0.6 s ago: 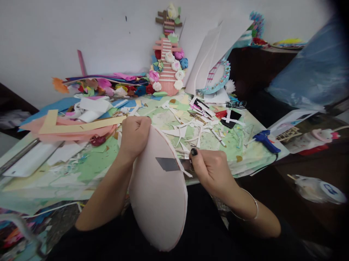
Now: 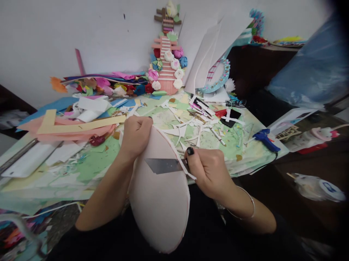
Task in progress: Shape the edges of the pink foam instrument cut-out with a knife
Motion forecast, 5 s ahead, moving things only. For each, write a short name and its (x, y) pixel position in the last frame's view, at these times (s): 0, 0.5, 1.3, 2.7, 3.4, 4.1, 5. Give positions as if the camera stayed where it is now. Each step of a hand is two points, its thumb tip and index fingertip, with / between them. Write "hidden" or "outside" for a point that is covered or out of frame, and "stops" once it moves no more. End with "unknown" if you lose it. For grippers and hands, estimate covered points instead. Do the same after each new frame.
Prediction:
pale pink foam instrument cut-out: (159, 188) (159, 187) (161, 188) (161, 188) (163, 179) (167, 173) (166, 177)
green-handled knife: (179, 165) (187, 160) (183, 158) (186, 154) (191, 145) (188, 155) (192, 158)
left hand: (148, 121)/(141, 131) (150, 122)/(141, 131) (152, 121)/(144, 130) (156, 121)/(147, 133) (151, 110)/(152, 124) (159, 115)/(151, 129) (158, 121)/(151, 133)
right hand: (188, 152)/(196, 173) (193, 150)/(197, 169) (190, 148)/(200, 166) (191, 144)/(200, 163) (196, 141)/(207, 159) (194, 144)/(203, 163) (196, 145)/(196, 162)

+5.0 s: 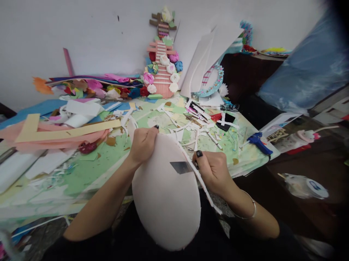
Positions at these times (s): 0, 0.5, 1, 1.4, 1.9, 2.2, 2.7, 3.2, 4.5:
green-handled knife: (193, 167) (192, 165) (191, 166) (188, 165) (182, 172) (186, 170) (189, 165) (187, 167) (190, 159)
left hand: (156, 128)/(149, 141) (154, 126)/(148, 141) (153, 128)/(146, 142) (160, 123)/(159, 138) (161, 126)/(154, 144) (160, 128)/(153, 144) (159, 126)/(153, 144) (164, 129)/(156, 145) (160, 125)/(156, 144)
right hand: (197, 154)/(197, 170) (197, 153)/(197, 169) (194, 154)/(198, 172) (192, 153)/(202, 171) (189, 158)/(200, 176) (191, 158)/(196, 176) (195, 155)/(198, 173) (193, 155)/(201, 174) (196, 152)/(204, 169)

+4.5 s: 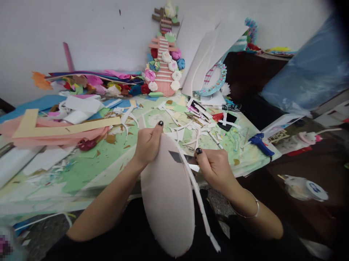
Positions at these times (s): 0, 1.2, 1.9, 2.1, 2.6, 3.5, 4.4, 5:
green-handled knife: (191, 159) (201, 142) (189, 169) (189, 173) (193, 169) (190, 171) (185, 175) (190, 170)
left hand: (161, 123)/(157, 143) (161, 126)/(155, 145) (165, 127)/(153, 143) (165, 128)/(154, 146) (162, 128)/(151, 146) (163, 131)/(152, 149) (164, 131)/(153, 149) (165, 131)/(155, 150)
right hand: (198, 152)/(206, 170) (206, 138)/(205, 156) (194, 155)/(201, 174) (195, 157)/(204, 176) (197, 155)/(204, 172) (197, 158)/(206, 174) (193, 158)/(204, 176) (196, 156)/(207, 173)

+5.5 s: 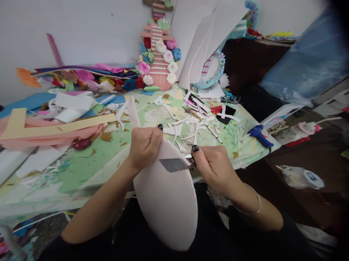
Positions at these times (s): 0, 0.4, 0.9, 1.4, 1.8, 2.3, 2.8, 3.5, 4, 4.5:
green-handled knife: (187, 163) (190, 163) (183, 163) (189, 153) (186, 156) (184, 153) (188, 161) (184, 157) (187, 155) (187, 156)
left hand: (161, 127)/(151, 148) (161, 127)/(150, 148) (165, 126)/(154, 147) (163, 126)/(154, 146) (166, 124)/(164, 143) (159, 126)/(161, 141) (162, 127)/(158, 146) (162, 127)/(159, 145) (165, 127)/(160, 145) (167, 129)/(162, 147)
right hand: (193, 150)/(200, 169) (195, 149)/(199, 169) (191, 147)/(205, 167) (195, 144)/(207, 162) (193, 144)/(208, 161) (192, 144)/(206, 160) (194, 147)/(209, 165) (191, 144)/(206, 163) (194, 143)/(210, 161) (193, 144)/(210, 161)

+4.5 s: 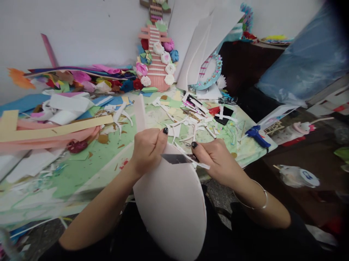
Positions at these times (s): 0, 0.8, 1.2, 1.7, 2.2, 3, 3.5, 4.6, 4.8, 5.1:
pale pink foam instrument cut-out: (170, 197) (169, 194) (146, 153) (143, 128) (149, 101) (146, 101) (144, 99) (127, 92) (127, 93) (120, 92)
green-handled knife: (187, 158) (195, 148) (190, 123) (181, 107) stops
left hand: (166, 131)/(161, 149) (163, 129)/(159, 148) (144, 107)/(142, 122) (149, 90)/(147, 95) (134, 114)/(131, 106) (139, 120)/(135, 110) (140, 121)/(135, 111) (122, 110)/(121, 106) (120, 109)/(120, 105) (118, 108)/(117, 104)
right hand: (193, 146)/(209, 163) (198, 138)/(201, 158) (190, 128)/(191, 127) (163, 112)/(163, 110) (172, 102)/(174, 99) (168, 113)/(170, 107) (170, 109)/(169, 107) (189, 99)/(187, 101) (199, 98)/(196, 99) (206, 100)/(207, 100)

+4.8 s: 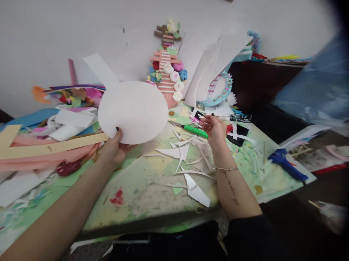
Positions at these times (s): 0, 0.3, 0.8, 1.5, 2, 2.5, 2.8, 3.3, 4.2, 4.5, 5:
pale pink foam instrument cut-out: (132, 110) (124, 108) (128, 111) (148, 124) (150, 127) (147, 134) (145, 137) (145, 139) (141, 134) (137, 130) (136, 128)
gold-handled scissors: hidden hidden hidden hidden hidden (201, 122) (194, 130) (193, 133) (197, 127) (188, 132) (186, 131)
left hand: (122, 126)/(123, 122) (120, 126)/(120, 121) (125, 131)/(121, 122) (132, 141)/(128, 127) (130, 141)/(129, 127) (125, 136)/(123, 126) (123, 136)/(121, 125) (124, 137)/(121, 126) (121, 135)/(118, 124) (118, 132)/(115, 122) (118, 133)/(113, 123)
right hand: (211, 116)/(207, 117) (218, 119)/(220, 119) (207, 127)/(208, 125) (203, 139)/(195, 130) (203, 139)/(203, 121) (201, 118)/(191, 118) (196, 130)/(184, 128) (191, 139)/(179, 133) (190, 127)/(184, 127) (174, 138)/(183, 135) (174, 137)/(182, 131)

